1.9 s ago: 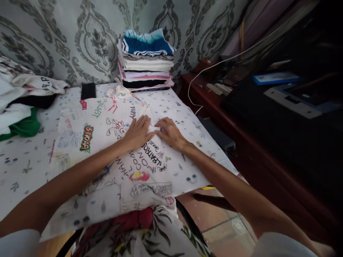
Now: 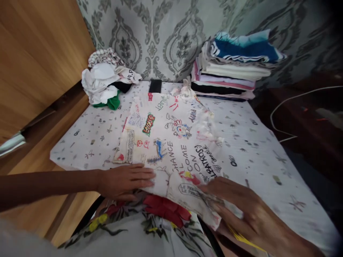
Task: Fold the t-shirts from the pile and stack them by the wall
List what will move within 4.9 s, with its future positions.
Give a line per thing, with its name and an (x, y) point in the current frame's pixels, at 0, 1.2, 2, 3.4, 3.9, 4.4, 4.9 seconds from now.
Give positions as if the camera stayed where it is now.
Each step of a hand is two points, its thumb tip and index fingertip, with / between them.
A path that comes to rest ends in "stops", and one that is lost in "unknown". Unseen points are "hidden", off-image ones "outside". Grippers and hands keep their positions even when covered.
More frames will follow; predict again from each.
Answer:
white t-shirt with colorful doodle print: (169, 143) (165, 141) (167, 138) (168, 143) (169, 140) (168, 140) (165, 134)
left hand: (139, 198)/(155, 186) (113, 161)/(114, 163) (124, 171)/(133, 172) (152, 108)/(146, 102) (149, 99)/(146, 94) (148, 94)/(147, 94) (143, 90)/(142, 92)
right hand: (203, 195)/(188, 182) (143, 168)/(143, 173) (151, 173)/(147, 171) unknown

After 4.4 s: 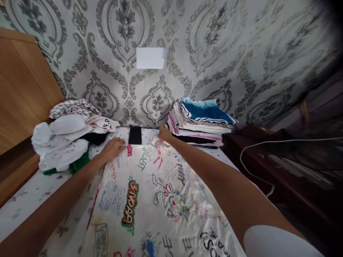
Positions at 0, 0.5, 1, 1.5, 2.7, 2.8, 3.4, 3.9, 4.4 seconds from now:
white t-shirt with colorful doodle print: (155, 211) (152, 214) (159, 243) (163, 249) (166, 255) (164, 247) (158, 237) (157, 235) (157, 239)
left hand: (125, 146)/(125, 145) (119, 147)/(118, 148) (112, 176)/(118, 175) (126, 190)/(124, 184) (145, 191)/(144, 191) (126, 182)/(122, 182) (102, 188)/(107, 188) (133, 175)/(133, 163) (111, 165)/(113, 157)
right hand: (155, 134)/(157, 130) (179, 134)/(171, 131) (198, 199)/(189, 201) (205, 221)/(195, 218) (203, 194)/(201, 197) (196, 178)/(191, 177) (187, 170)/(183, 166) (172, 173)/(171, 164) (168, 179)/(164, 169)

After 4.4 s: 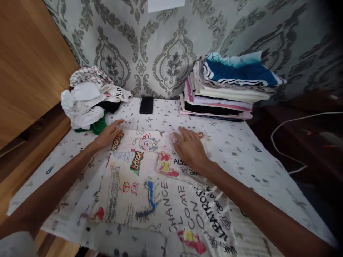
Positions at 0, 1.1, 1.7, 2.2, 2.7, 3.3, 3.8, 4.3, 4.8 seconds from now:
white t-shirt with colorful doodle print: (159, 183) (158, 184) (157, 180) (159, 179) (159, 180) (160, 184) (162, 192) (163, 187) (162, 186)
left hand: (123, 128)/(125, 123) (136, 140)/(139, 132) (175, 142)/(180, 141) (204, 158)/(206, 163) (194, 140)/(199, 139) (198, 161)/(198, 145) (187, 182)/(185, 180) (178, 176)/(174, 175) (159, 164)/(171, 165)
right hand: (174, 143)/(172, 135) (147, 145)/(146, 138) (207, 135)/(204, 129) (203, 134)/(201, 134) (209, 132)/(201, 124) (197, 136)/(188, 129) (190, 152)/(180, 144) (188, 161)/(181, 152) (203, 181)/(191, 176)

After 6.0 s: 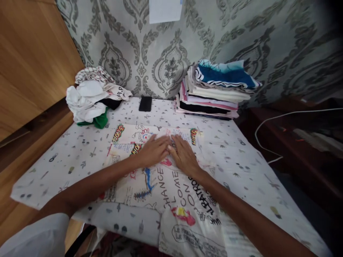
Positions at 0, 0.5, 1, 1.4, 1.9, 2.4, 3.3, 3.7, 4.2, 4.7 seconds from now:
white t-shirt with colorful doodle print: (156, 171) (155, 171) (156, 172) (153, 171) (156, 176) (156, 176) (159, 177) (161, 175) (152, 160) (156, 153)
left hand: (168, 151)/(170, 142) (132, 130)/(129, 122) (128, 148)/(131, 142) (172, 193)/(184, 178) (199, 181)/(205, 171) (205, 169)/(217, 169) (189, 151)/(192, 150) (186, 158)/(191, 166) (166, 133)/(171, 140) (179, 142)/(173, 139)
right hand: (169, 146)/(171, 136) (173, 134)/(180, 128) (199, 168)/(195, 161) (210, 228)/(219, 237) (222, 240)/outside (232, 254)/outside outside (222, 224)/(214, 239) (189, 132)/(186, 131) (218, 156)/(213, 155)

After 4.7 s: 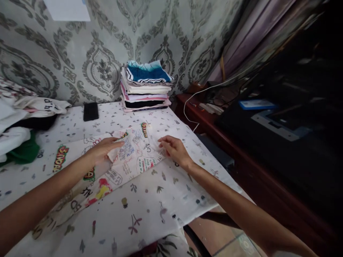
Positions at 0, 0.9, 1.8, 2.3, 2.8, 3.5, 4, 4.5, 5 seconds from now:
white t-shirt with colorful doodle print: (110, 163) (118, 152) (118, 153) (113, 153) (113, 154) (110, 156) (111, 155) (114, 155) (114, 154)
left hand: (127, 143)/(124, 141) (133, 133)/(129, 131) (131, 126)/(127, 126) (130, 127)/(129, 128) (127, 131)/(125, 131) (117, 141)/(115, 137) (115, 142)/(114, 139) (115, 142)/(114, 140) (113, 144)/(114, 140)
right hand: (160, 142)/(157, 142) (165, 151)/(165, 155) (167, 152)/(167, 156) (169, 154)/(169, 157) (170, 155)/(169, 157) (158, 148)/(159, 151) (164, 154)/(165, 156) (167, 152)/(168, 155) (168, 153)/(164, 153)

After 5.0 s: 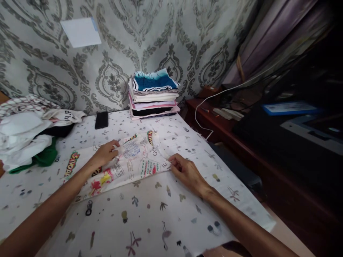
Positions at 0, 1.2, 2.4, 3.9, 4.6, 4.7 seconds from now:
white t-shirt with colorful doodle print: (117, 163) (119, 161) (117, 165) (110, 165) (114, 163) (115, 163)
left hand: (117, 152)/(119, 148) (166, 163)/(165, 166) (83, 179)/(81, 180) (64, 183)/(59, 179) (63, 188)/(65, 173) (63, 188)/(65, 174)
right hand: (172, 165)/(168, 164) (177, 166)/(170, 165) (141, 144)/(138, 143) (107, 164)/(106, 166) (73, 195)/(68, 190) (73, 197)/(66, 192)

